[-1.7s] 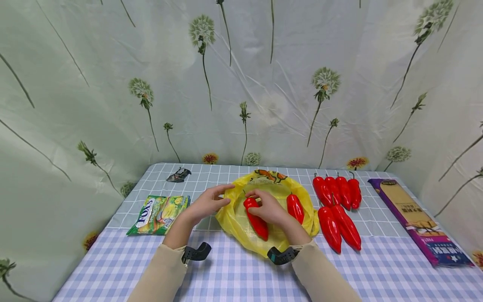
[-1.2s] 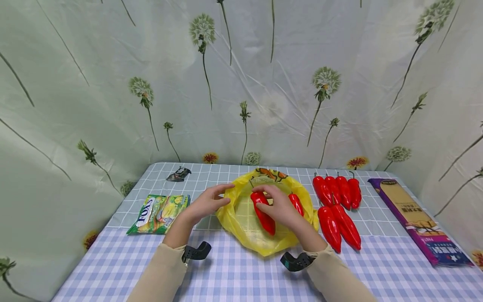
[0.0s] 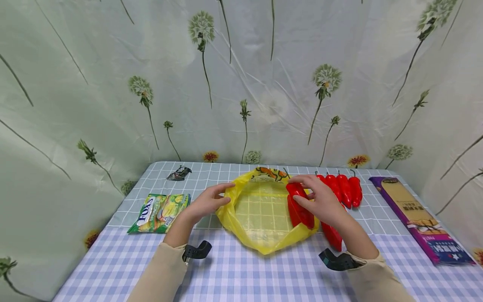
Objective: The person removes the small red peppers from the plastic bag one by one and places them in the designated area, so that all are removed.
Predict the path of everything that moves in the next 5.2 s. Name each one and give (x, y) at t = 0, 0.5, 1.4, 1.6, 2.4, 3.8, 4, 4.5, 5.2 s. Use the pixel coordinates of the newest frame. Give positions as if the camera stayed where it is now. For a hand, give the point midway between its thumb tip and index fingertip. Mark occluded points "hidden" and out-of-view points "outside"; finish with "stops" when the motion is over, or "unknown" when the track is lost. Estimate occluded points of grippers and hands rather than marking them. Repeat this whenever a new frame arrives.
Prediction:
red pepper: (300, 205) (319, 200) (349, 201) (355, 204) (358, 213) (359, 218) stops
right hand: (289, 192) (307, 187) (336, 186) (340, 188) (346, 198) (334, 189) (329, 188) (313, 189) (296, 198)

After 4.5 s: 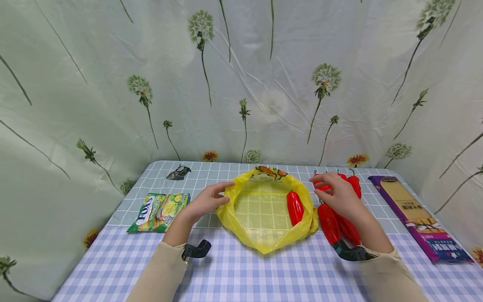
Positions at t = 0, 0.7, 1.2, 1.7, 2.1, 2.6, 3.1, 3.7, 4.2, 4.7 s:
red pepper: (294, 208) (294, 208) (294, 209) (288, 211) (282, 210) (280, 213) (279, 214) (279, 210) (289, 204) (297, 194)
right hand: (312, 188) (295, 197) (291, 201) (284, 206) (278, 212) (275, 217) (274, 215) (273, 204) (282, 196) (293, 184)

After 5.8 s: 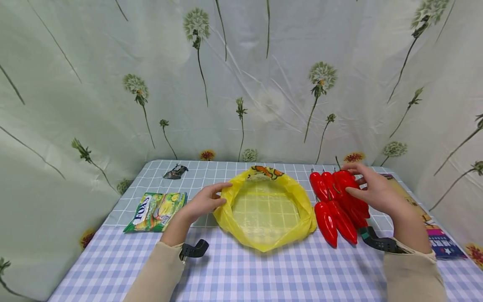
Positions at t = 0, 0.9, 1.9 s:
red pepper: (351, 193) (373, 211) (371, 217)
right hand: (343, 181) (362, 200) (359, 203)

